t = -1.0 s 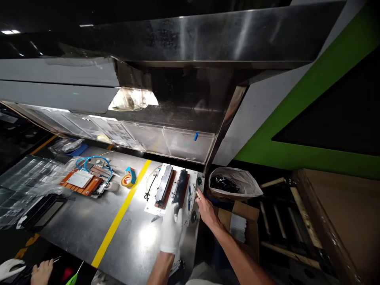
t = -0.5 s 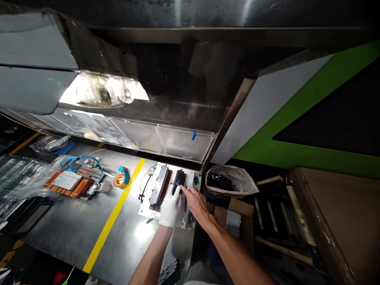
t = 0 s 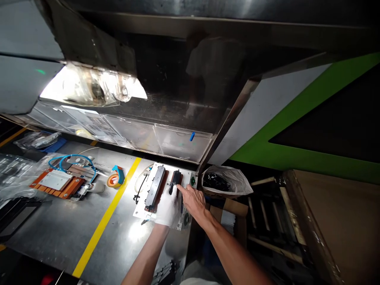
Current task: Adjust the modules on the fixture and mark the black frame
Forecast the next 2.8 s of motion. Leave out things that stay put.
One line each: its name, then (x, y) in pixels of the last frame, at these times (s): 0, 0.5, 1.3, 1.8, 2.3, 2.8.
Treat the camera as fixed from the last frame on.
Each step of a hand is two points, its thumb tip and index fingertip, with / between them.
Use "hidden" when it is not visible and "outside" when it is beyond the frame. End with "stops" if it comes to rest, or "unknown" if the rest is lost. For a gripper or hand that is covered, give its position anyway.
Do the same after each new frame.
left hand: (172, 199)/(175, 184) (173, 196)/(175, 183) (171, 213)/(170, 202) (170, 206)/(171, 201) (169, 214)/(168, 205) (167, 209)/(171, 202)
right hand: (185, 191)/(178, 187) (185, 189)/(177, 183) (181, 212)/(173, 205) (181, 207)/(173, 199) (181, 212)/(172, 204) (179, 207)/(171, 200)

